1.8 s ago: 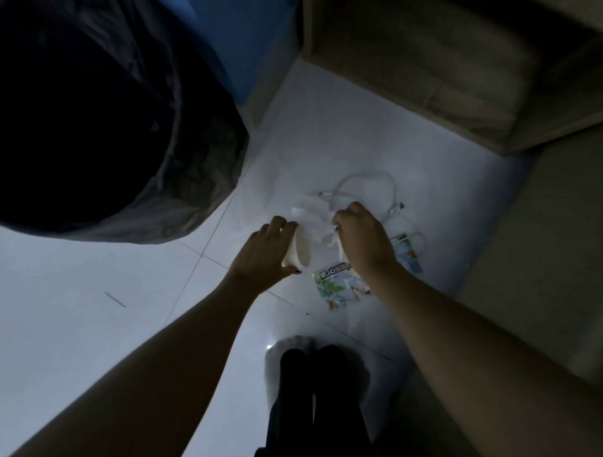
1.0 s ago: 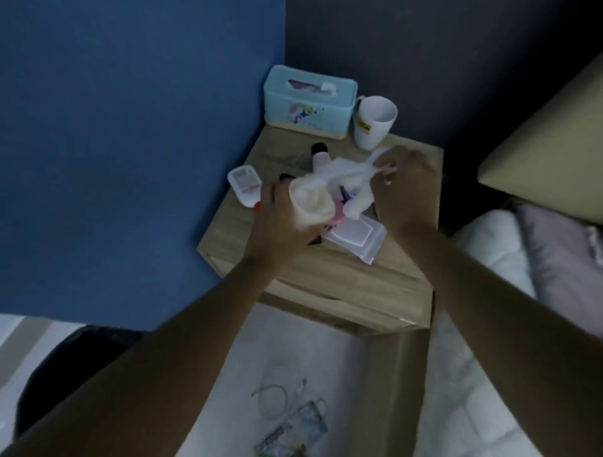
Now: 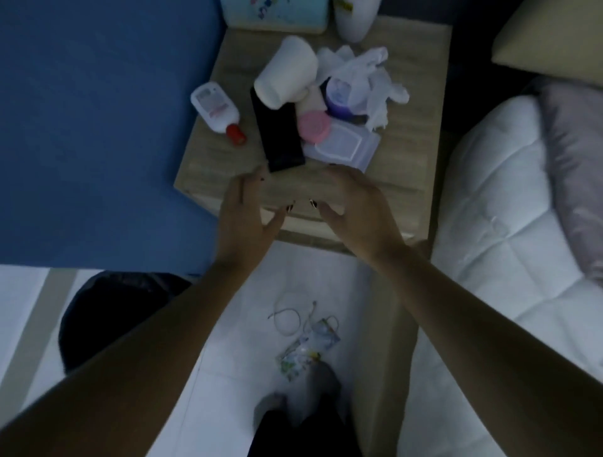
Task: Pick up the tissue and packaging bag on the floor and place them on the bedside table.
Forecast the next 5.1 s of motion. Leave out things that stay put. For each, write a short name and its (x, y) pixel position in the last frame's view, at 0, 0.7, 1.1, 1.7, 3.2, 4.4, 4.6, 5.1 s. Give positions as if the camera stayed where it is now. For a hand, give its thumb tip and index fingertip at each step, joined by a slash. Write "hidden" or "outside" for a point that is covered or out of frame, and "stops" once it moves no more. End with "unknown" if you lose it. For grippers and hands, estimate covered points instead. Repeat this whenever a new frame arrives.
colorful scissors packaging bag: (308, 349) (308, 349) (308, 349) (299, 344) (300, 344) (325, 362) (357, 347) (422, 126)
white charging cable: (296, 320) (296, 320) (296, 320) (296, 320) (297, 326) (286, 332) (266, 321) (283, 72)
left hand: (287, 205)/(261, 166) (288, 330)/(278, 297) (291, 324)/(280, 306) (277, 310)/(277, 306) (279, 338)/(274, 337) (268, 336)/(272, 340) (258, 319)/(264, 329) outside
right hand: (320, 203)/(323, 172) (312, 356)/(340, 333) (307, 347)/(331, 339) (307, 344)/(332, 337) (306, 346)/(333, 340) (325, 351)/(339, 371) (359, 330)/(378, 351) (451, 70)/(464, 90)

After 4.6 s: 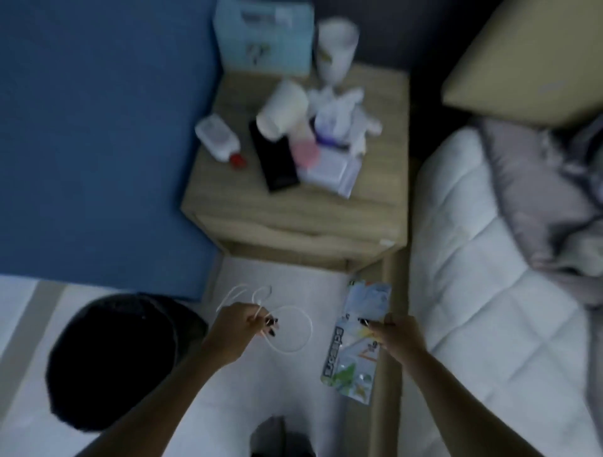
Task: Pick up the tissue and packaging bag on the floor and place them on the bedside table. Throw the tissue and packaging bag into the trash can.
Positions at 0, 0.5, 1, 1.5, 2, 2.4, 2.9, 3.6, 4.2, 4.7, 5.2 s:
white paper cup: (282, 109) (282, 109) (282, 109) (282, 109) (282, 109) (282, 109) (282, 109) (225, 62) (229, 76) (217, 78) (140, 299)
colorful scissors packaging bag: (357, 341) (418, 109) (344, 99) (339, 115) (336, 126) (335, 124) (335, 132) (335, 132) (325, 144) (330, 110) (251, 256)
white charging cable: (273, 320) (296, 101) (288, 65) (281, 82) stops
left hand: (267, 317)/(275, 325) (250, 11)/(263, 12) (277, 35)/(273, 49) (267, 81)/(266, 86) (257, 110)/(251, 109) (342, 171)/(330, 164) (376, 196)/(359, 190) (270, 70)/(239, 47) (242, 81)/(205, 39) (247, 77)/(194, 49) (191, 316)/(87, 332)
right hand: (359, 322)/(379, 338) (425, 93)/(436, 108) (343, 78)/(357, 82) (339, 83)/(362, 74) (329, 88)/(344, 74) (358, 142)/(364, 122) (394, 165)/(390, 151) (334, 83)/(340, 57) (331, 93)/(341, 84) (326, 61)/(333, 62) (246, 233)/(250, 230)

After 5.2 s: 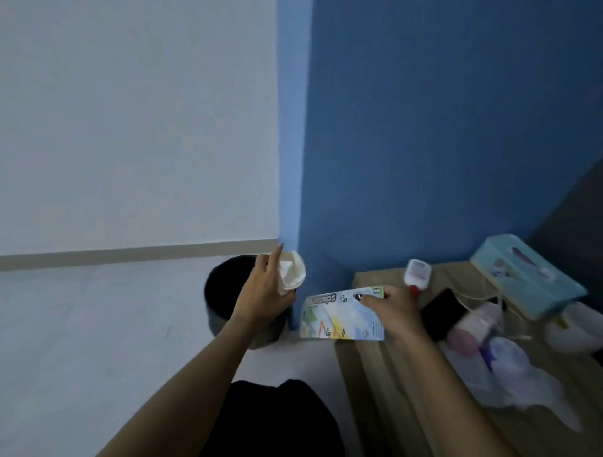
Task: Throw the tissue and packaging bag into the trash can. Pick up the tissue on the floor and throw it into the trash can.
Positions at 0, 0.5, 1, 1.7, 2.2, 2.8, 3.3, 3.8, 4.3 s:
white paper cup: (290, 270) (199, 268) (230, 288) (240, 317) stops
crumpled white tissue: (539, 391) (539, 391) (539, 391) (539, 391) (539, 391) (522, 383) (529, 393) (493, 346) (279, 296)
colorful scissors packaging bag: (343, 315) (259, 283) (262, 299) stops
left hand: (295, 291)/(279, 246) (212, 276)/(184, 256) (239, 290)/(220, 275) (235, 286)/(215, 270) (325, 282)/(317, 270) (416, 351)/(400, 302) (437, 392)/(395, 320) (370, 303)/(356, 291) (229, 287)/(225, 282)
right hand: (357, 299)/(360, 303) (266, 264)/(266, 267) (265, 283)/(266, 279) (267, 275)/(269, 274) (397, 299)/(401, 293) (498, 375)/(519, 378) (528, 396)/(533, 396) (492, 346)/(497, 344) (284, 299)/(282, 293)

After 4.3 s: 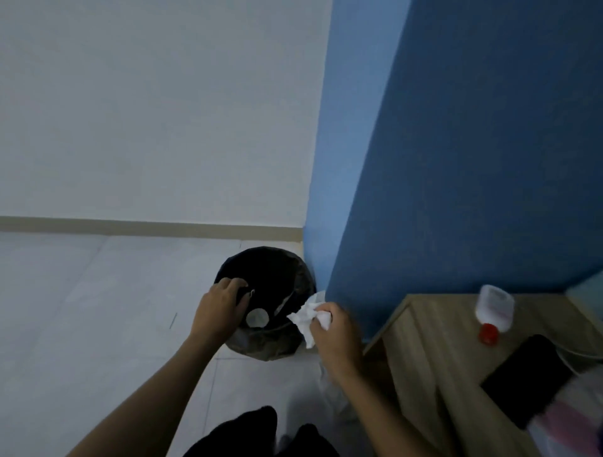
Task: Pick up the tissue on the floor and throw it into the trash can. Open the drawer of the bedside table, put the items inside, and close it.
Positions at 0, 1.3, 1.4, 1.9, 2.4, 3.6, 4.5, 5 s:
crumpled white tissue: (309, 318) (253, 313) stops
crumpled white tissue: (334, 396) (334, 396) (334, 396) (327, 396) (301, 311) (268, 308) stops
left hand: (247, 296)/(244, 287) (234, 302)/(229, 283) (233, 302)/(228, 284) (231, 303)/(224, 283) (234, 304)/(224, 282) (239, 305)/(227, 280) (430, 426)/(412, 371) (437, 414)/(412, 372)
right hand: (316, 323)/(313, 313) (314, 364)/(328, 348) (313, 378)/(332, 355) (330, 401)/(331, 393) (309, 318)/(307, 311) (284, 318)/(281, 304) outside outside

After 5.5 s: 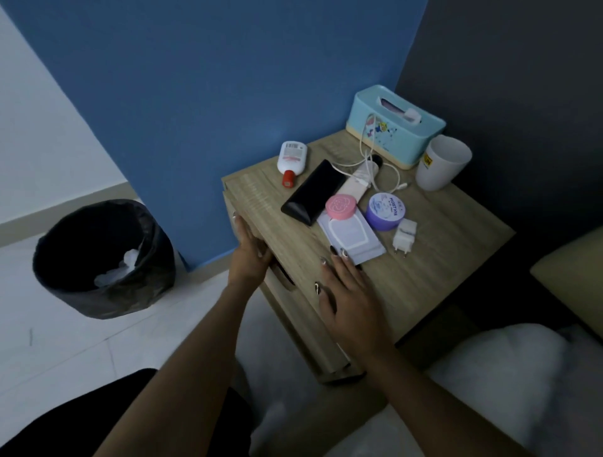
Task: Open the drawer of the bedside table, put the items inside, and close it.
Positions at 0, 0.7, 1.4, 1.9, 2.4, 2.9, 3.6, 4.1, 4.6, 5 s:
wooden drawer: (283, 287) (256, 312) (263, 304) (268, 308) (274, 308) (271, 317) (274, 310) stops
pale lavender wipes pack: (351, 235) (351, 235) (351, 235) (344, 233) (345, 229) (206, 255) (206, 260) (205, 269) stops
left hand: (273, 247)/(235, 215) (200, 288)/(157, 240) (176, 253)/(147, 229) (179, 243)/(160, 232) (179, 244)/(158, 230) (166, 243)/(144, 221) stops
right hand: (323, 288)/(326, 262) (322, 290)/(323, 263) (323, 274)/(339, 238) (327, 251)/(351, 219) (325, 245)/(359, 213) (196, 277)/(209, 241) (196, 284)/(210, 257) (229, 213)/(239, 191) (280, 191)/(323, 169) (299, 195)/(325, 170)

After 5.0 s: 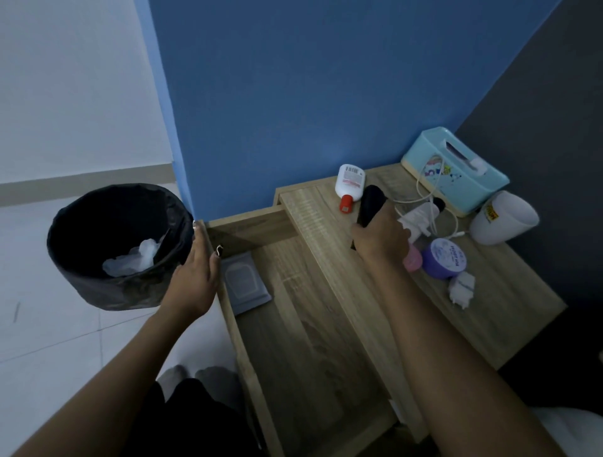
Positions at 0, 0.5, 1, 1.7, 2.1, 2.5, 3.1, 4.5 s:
wooden drawer: (297, 335) (294, 343) (289, 337) (290, 334) (290, 337) (295, 326) (299, 328) (287, 328)
black rectangular case: (369, 209) (308, 255) (257, 346) (252, 344) (251, 343) (260, 347) stops
small round pink jar: (413, 258) (413, 258) (413, 258) (413, 258) (413, 258) (413, 258) (401, 252) (264, 252)
right hand: (360, 224)/(391, 203) (297, 274)/(327, 234) (270, 368)/(258, 339) (267, 351)/(255, 331) (266, 353)/(255, 327) (368, 262)/(374, 241) (391, 255)/(409, 244) (259, 262)/(266, 246)

